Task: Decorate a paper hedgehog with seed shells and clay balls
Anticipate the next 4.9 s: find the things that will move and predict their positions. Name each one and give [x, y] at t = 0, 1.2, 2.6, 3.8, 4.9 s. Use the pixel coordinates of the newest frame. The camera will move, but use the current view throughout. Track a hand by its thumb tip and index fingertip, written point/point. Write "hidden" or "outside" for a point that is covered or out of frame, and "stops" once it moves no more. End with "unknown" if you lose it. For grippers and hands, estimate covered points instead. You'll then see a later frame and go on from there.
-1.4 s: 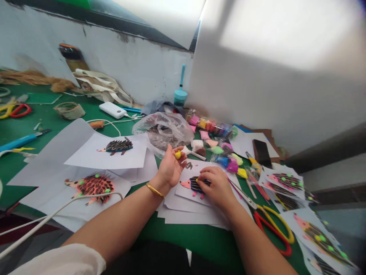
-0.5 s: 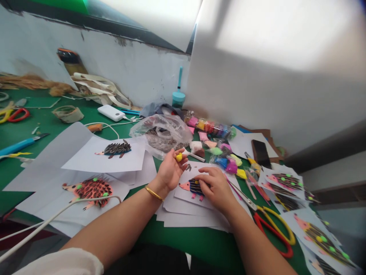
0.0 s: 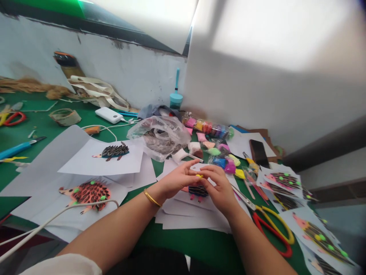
yellow clay lump: [199, 176] [195, 176] [189, 170] [182, 161] [185, 164]
left hand: [204, 179]/[201, 161] [205, 178]/[202, 183] [184, 158]/[192, 165] [166, 150]/[185, 153] [170, 153]/[188, 156]
right hand: [202, 179]/[198, 174] [204, 179]/[201, 178] [190, 183]/[183, 178] [181, 204]/[177, 176] [193, 194]/[187, 172]

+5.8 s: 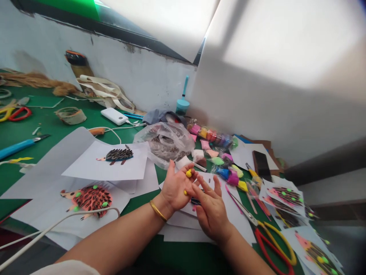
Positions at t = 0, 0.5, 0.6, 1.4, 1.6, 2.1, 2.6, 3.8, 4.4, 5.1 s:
yellow clay lump: [189, 173] [190, 174] [189, 174] [188, 173] [189, 174] [189, 174] [189, 174] [181, 168] stops
small yellow clay ball: [185, 192] [187, 196] [188, 197] hidden hidden hidden hidden [212, 192] [210, 191] [209, 191]
left hand: [174, 161]/[193, 165] [174, 161]/[193, 166] [174, 161]/[192, 166] [172, 160]/[190, 166] [173, 160]/[192, 166] [174, 160]/[192, 166] [174, 160]/[193, 166] [182, 161]/[185, 163] stops
right hand: [197, 206]/[190, 186] [197, 208]/[190, 188] [200, 209]/[191, 190] [197, 209]/[187, 195] [196, 210]/[184, 197] [190, 211]/[181, 199] [194, 199]/[184, 195] [213, 190]/[210, 189] stops

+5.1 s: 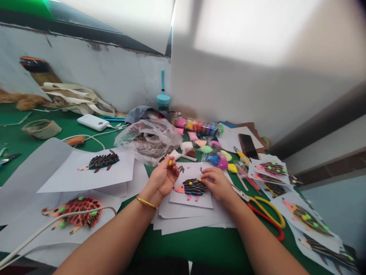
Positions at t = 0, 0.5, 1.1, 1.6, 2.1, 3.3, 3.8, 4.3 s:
yellow clay lump: [170, 163] [174, 160] [174, 158] [177, 158] [182, 158] [190, 162] stops
plastic packet of light green clay: [206, 150] [206, 150] [206, 150] [205, 146] [221, 160] [199, 175] stops
left hand: [169, 155]/[173, 158] [177, 155]/[176, 157] [183, 159]/[180, 157] [178, 155]/[177, 155] [182, 161]/[181, 157] [195, 174]/[193, 175] [192, 172]/[194, 173] [196, 179]/[197, 175]
right hand: [202, 179]/[201, 180] [204, 178]/[204, 177] [213, 161]/[210, 156] [205, 145]/[204, 144] [225, 157]/[222, 151] [197, 181]/[195, 166] [203, 179]/[198, 173] [202, 179]/[196, 178]

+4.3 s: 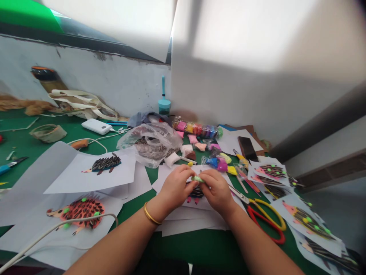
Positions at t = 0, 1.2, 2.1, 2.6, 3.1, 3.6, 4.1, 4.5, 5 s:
plastic packet of light green clay: [198, 179] [202, 179] [200, 175] [201, 173] [208, 152] stops
light green clay lump: hidden [192, 176] hidden hidden hidden hidden hidden [197, 180] [199, 180]
left hand: [196, 181]/[196, 177] [190, 177]/[190, 181] [194, 176]/[197, 168] [194, 178]/[199, 169] [189, 165]/[192, 171] [172, 163]/[201, 162] unknown
right hand: [202, 181]/[196, 180] [202, 181]/[199, 180] [201, 181]/[194, 169] [202, 177]/[197, 166] [208, 169]/[209, 153] [168, 245]/[163, 194] [175, 222]/[175, 177] [197, 184]/[193, 168] [201, 183]/[200, 181]

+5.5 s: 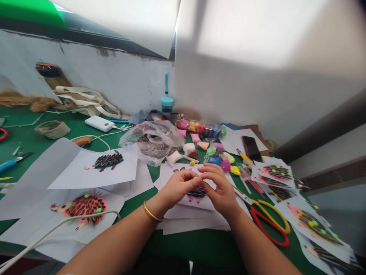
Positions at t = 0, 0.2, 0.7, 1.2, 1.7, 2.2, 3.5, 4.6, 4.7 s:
light green clay lump: [201, 180] [198, 177] [192, 171] [181, 162] [185, 166] [180, 162] [183, 164] [176, 161] [174, 160]
small light green clay ball: hidden hidden [210, 174] [198, 178] [186, 182] [174, 186] hidden [203, 182] [203, 183]
left hand: [204, 179]/[202, 184] [204, 180]/[200, 185] [194, 169]/[197, 167] [161, 156]/[187, 155] [163, 157]/[188, 157] [160, 156]/[184, 153] [163, 156]/[187, 154] [162, 154]/[179, 152] [161, 153]/[177, 152]
right hand: [202, 181]/[199, 178] [202, 182]/[199, 180] [213, 176]/[206, 174] [175, 210]/[173, 184] [175, 222]/[173, 180] [177, 216]/[173, 184] [179, 209]/[174, 185] [206, 182]/[204, 181] [205, 184]/[203, 182]

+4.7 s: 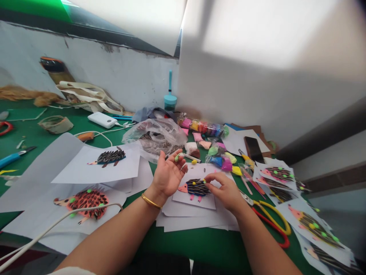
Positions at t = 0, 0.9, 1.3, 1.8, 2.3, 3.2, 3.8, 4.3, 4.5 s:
light green clay lump: [177, 158] [177, 158] [177, 158] [177, 158] [177, 159] [205, 182] [204, 182] [198, 170] [195, 167]
small light green clay piece: hidden hidden hidden hidden hidden hidden [210, 185] [198, 186] [182, 185]
left hand: [163, 151]/[180, 150] [163, 151]/[180, 150] [164, 151]/[180, 150] [164, 151]/[180, 150] [166, 152]/[181, 151] [208, 179]/[211, 172] [206, 179]/[201, 188] [193, 167]/[200, 165] [180, 159]/[196, 161]
right hand: [207, 183]/[205, 181] [205, 184]/[204, 184] [204, 185]/[202, 184] [210, 182]/[204, 184] [210, 183]/[204, 186] [204, 182]/[202, 180] [208, 181]/[207, 183] [198, 186]/[194, 183] [191, 190]/[181, 181]

